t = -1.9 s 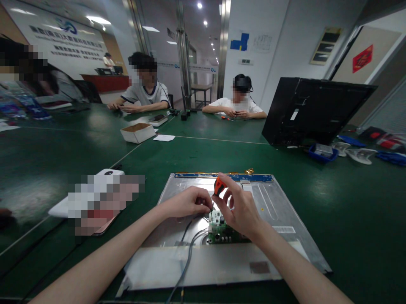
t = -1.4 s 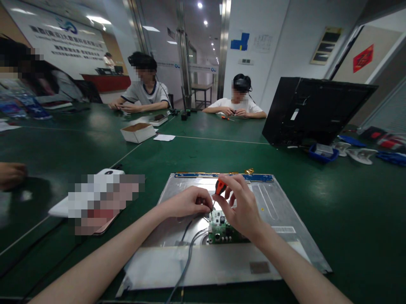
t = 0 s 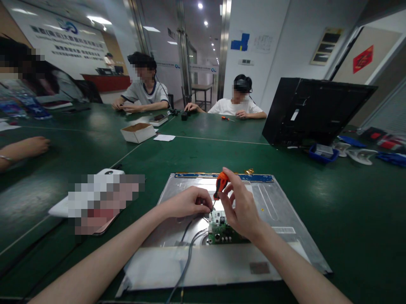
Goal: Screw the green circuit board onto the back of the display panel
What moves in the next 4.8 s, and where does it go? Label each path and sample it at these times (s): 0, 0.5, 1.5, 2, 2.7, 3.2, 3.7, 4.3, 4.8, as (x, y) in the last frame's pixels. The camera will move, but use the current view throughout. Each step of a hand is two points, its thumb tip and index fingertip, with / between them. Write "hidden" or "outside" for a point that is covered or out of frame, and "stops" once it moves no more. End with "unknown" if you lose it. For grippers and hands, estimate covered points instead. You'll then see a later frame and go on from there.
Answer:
right hand: (222, 195)/(222, 171) (221, 195)/(219, 174) (222, 193)/(222, 175) (218, 196)/(226, 178) (222, 195)/(224, 176) (219, 194)/(222, 181) (218, 199)/(223, 180) (221, 194)/(220, 179) (217, 199)/(228, 184)

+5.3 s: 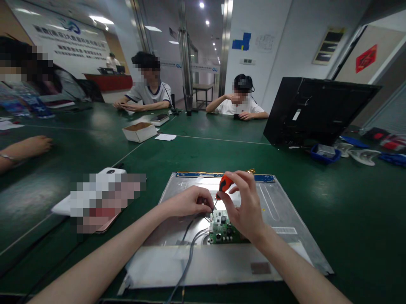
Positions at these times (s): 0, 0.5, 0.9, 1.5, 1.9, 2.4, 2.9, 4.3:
right hand: (224, 191)/(225, 175) (218, 198)/(225, 180) (224, 193)/(221, 174) (225, 192)/(223, 176) (220, 197)/(229, 184) (227, 192)/(224, 178) (223, 196)/(230, 182) (225, 193)/(227, 176)

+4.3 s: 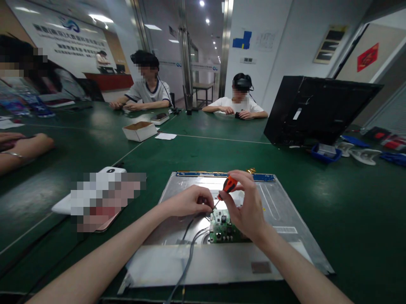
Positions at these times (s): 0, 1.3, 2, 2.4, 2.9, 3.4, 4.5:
left hand: (212, 212)/(211, 212) (213, 212)/(215, 211) (213, 212)/(212, 213) (212, 213)/(212, 213) (213, 205)/(214, 207) (213, 199)/(218, 199) (196, 209)/(199, 214)
right hand: (225, 192)/(228, 176) (225, 194)/(227, 176) (221, 195)/(224, 177) (222, 195)/(227, 174) (228, 190)/(237, 168) (227, 189)/(237, 167) (227, 189)/(234, 168)

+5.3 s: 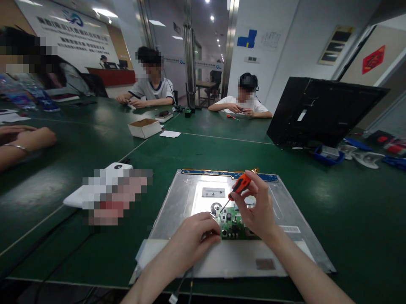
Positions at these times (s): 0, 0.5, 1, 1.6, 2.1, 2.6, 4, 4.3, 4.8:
orange and black screwdriver: (238, 188) (240, 189) (237, 203) (232, 210) (231, 213) stops
right hand: (235, 194)/(245, 172) (236, 196)/(246, 174) (236, 210)/(246, 184) (232, 218)/(236, 192) (229, 221)/(233, 195) stops

